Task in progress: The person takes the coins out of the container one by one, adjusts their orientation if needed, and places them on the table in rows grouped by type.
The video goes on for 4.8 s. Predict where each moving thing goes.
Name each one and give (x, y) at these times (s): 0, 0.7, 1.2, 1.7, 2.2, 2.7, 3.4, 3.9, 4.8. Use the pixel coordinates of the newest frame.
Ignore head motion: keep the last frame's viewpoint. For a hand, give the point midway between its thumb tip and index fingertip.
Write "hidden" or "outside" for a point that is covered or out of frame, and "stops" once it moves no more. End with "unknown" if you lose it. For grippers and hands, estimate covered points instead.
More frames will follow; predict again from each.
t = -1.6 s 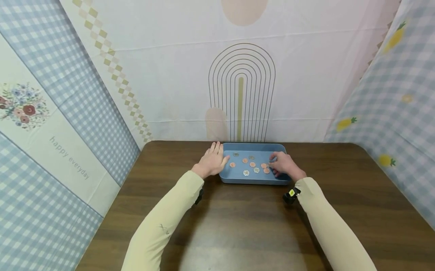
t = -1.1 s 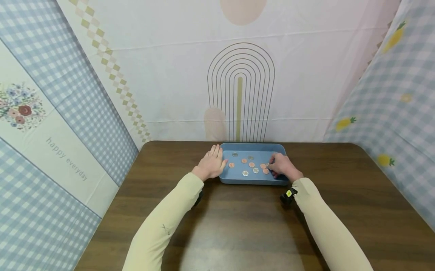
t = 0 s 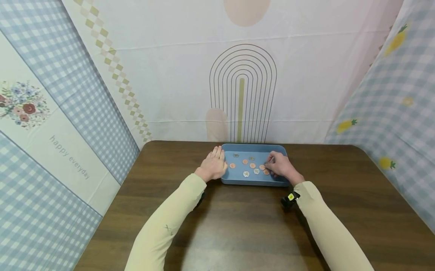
silver coin: (266, 166) (259, 167) (250, 180) (245, 192) (242, 202) (240, 205) (245, 197) stops
right hand: (268, 163) (262, 169) (252, 179) (249, 192) (245, 200) (244, 203) (249, 188) (256, 174) (268, 164)

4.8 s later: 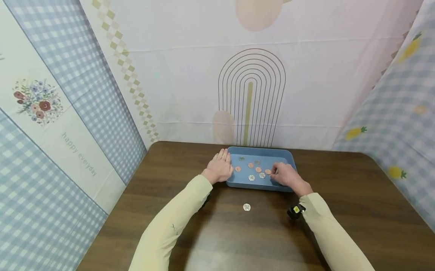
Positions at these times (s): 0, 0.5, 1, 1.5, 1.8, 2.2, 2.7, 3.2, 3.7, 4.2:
copper coin: (272, 177) (272, 177) (272, 175) (269, 170) (268, 170) (266, 177) (259, 193) (250, 210) (246, 219) (245, 220)
right hand: (273, 176) (274, 177) (272, 175) (270, 170) (269, 170) (267, 175) (262, 193) (251, 209) (247, 218) (247, 217)

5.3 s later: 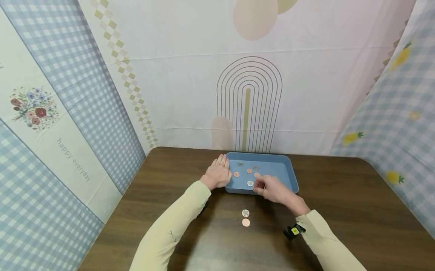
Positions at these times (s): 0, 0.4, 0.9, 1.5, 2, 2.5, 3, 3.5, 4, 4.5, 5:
silver coin: (250, 183) (250, 183) (250, 183) (247, 189) (249, 190) (250, 185) (253, 180) (256, 180) (255, 190) (250, 205) (250, 219)
right hand: (256, 190) (256, 186) (251, 187) (248, 189) (249, 190) (252, 185) (254, 179) (257, 178) (256, 189) (252, 205) (252, 217)

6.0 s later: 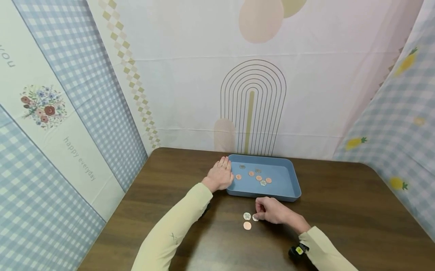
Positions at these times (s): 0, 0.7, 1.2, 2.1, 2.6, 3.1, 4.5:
right hand: (258, 214) (264, 203) (263, 191) (267, 180) (270, 180) (269, 179) (270, 175)

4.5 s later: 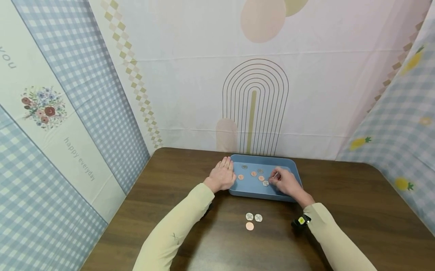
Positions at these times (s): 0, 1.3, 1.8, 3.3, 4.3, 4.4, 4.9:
copper coin: (271, 181) (257, 208) (254, 229) (259, 230) (261, 238) stops
right hand: (272, 179) (258, 209) (254, 229) (261, 225) (272, 193) (273, 191) (273, 187)

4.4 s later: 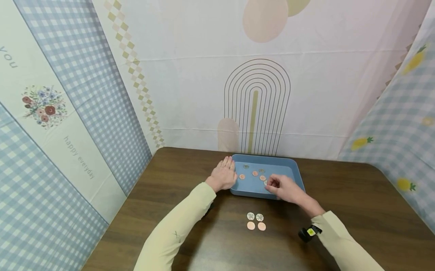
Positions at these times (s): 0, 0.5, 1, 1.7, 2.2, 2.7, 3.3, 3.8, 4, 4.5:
silver coin: (266, 183) (266, 183) (266, 183) (260, 197) (258, 201) (256, 203) (255, 203) (254, 212) (254, 217) (254, 232)
right hand: (268, 188) (268, 185) (266, 187) (264, 196) (262, 200) (262, 200) (259, 200) (259, 209) (259, 215) (260, 228)

